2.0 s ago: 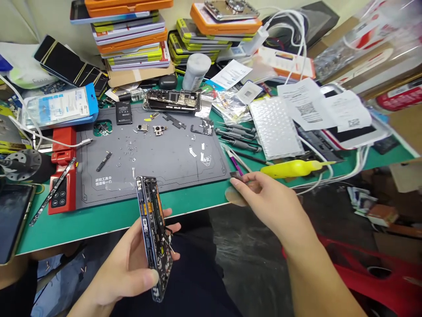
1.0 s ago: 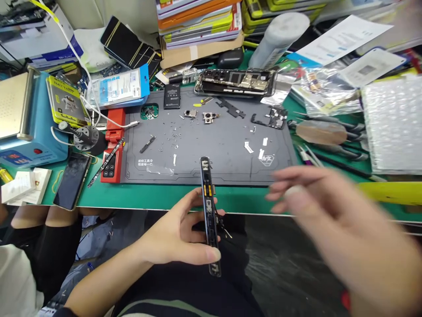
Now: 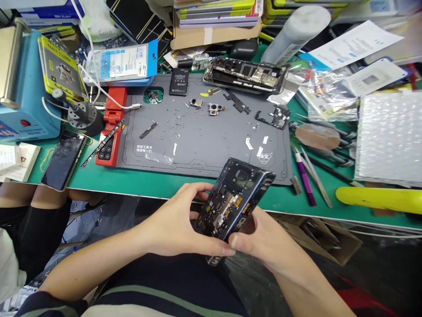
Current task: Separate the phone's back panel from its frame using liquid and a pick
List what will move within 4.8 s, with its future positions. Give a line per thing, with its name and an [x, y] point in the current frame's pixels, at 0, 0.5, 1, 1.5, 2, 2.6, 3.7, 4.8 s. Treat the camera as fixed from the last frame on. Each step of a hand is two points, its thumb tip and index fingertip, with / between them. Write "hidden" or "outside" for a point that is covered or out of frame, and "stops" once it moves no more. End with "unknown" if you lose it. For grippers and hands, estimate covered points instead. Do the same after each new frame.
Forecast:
disassembled foldable phone: [232, 207] [227, 207] [214, 211] [213, 209] [209, 198] [212, 194] [217, 191] [219, 193]
left hand: [242, 265]/[217, 191] [235, 270]/[215, 195] [226, 268]/[208, 197] [228, 271]/[208, 193] [235, 257]/[199, 180] [228, 238]/[190, 174] [227, 218]/[185, 170] [221, 204]/[193, 172]
right hand: [227, 237]/[202, 193] [221, 243]/[200, 192] [209, 241]/[196, 199] [210, 238]/[199, 197] [212, 224]/[207, 188] [216, 207]/[216, 187] [219, 202]/[228, 188] [241, 193]/[226, 184]

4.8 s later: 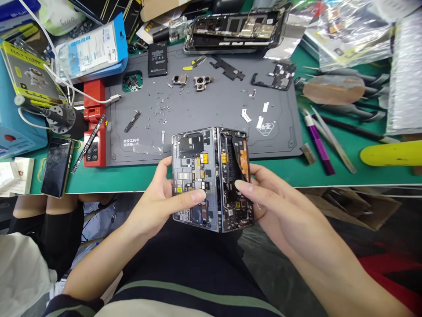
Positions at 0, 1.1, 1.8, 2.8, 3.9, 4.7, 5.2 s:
disassembled foldable phone: [212, 179] [204, 178] [204, 178] [204, 179] [204, 179] [205, 178] [204, 185]
left hand: [209, 192]/[184, 161] [208, 186]/[182, 163] [208, 181]/[181, 163] [199, 173]/[183, 164] [196, 168]/[182, 164] [196, 169]/[183, 163] [217, 185]/[187, 165]
right hand: [233, 176]/[221, 167] [237, 162]/[239, 172] [220, 158]/[225, 170] [226, 158]/[226, 171] [221, 158]/[221, 171] [228, 155]/[234, 171] [233, 203]/[225, 179]

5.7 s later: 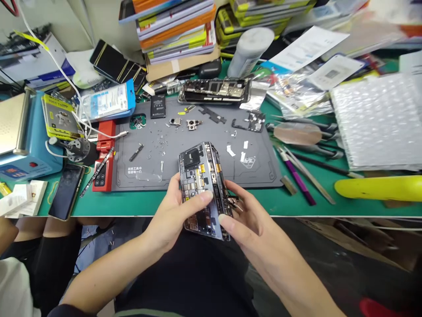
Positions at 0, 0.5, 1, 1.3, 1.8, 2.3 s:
disassembled foldable phone: [205, 189] [200, 182] [198, 178] [201, 176] stops
left hand: [215, 188]/[197, 173] [197, 222]/[173, 178] [183, 210]/[182, 175] [184, 208]/[185, 175] [183, 208]/[184, 173] [188, 208]/[182, 172]
right hand: [218, 206]/[221, 182] [204, 197]/[214, 177] [202, 198]/[225, 167] [208, 184]/[226, 157] [206, 178]/[219, 153] [210, 213]/[232, 170]

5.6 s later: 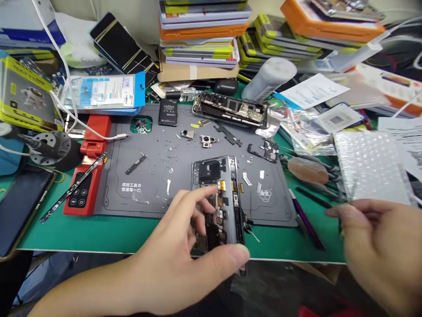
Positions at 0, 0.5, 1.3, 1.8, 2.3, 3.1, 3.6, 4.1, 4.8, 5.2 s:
disassembled foldable phone: [220, 210] [218, 208] [215, 212] [216, 212] [215, 212] [211, 206] [217, 205] [233, 209] [229, 210] [227, 211]
metal tweezers: hidden hidden [181, 184] [173, 183] [177, 183] [166, 158] [276, 171] [310, 173] [314, 161] [308, 167]
left hand: [243, 250]/[219, 192] [220, 254]/[227, 229] [204, 240]/[218, 224] [202, 239]/[219, 222] [205, 240]/[219, 222] [221, 265]/[220, 219] [232, 227]/[231, 192] [228, 210]/[220, 186] [267, 222]/[211, 186] [250, 214]/[210, 190]

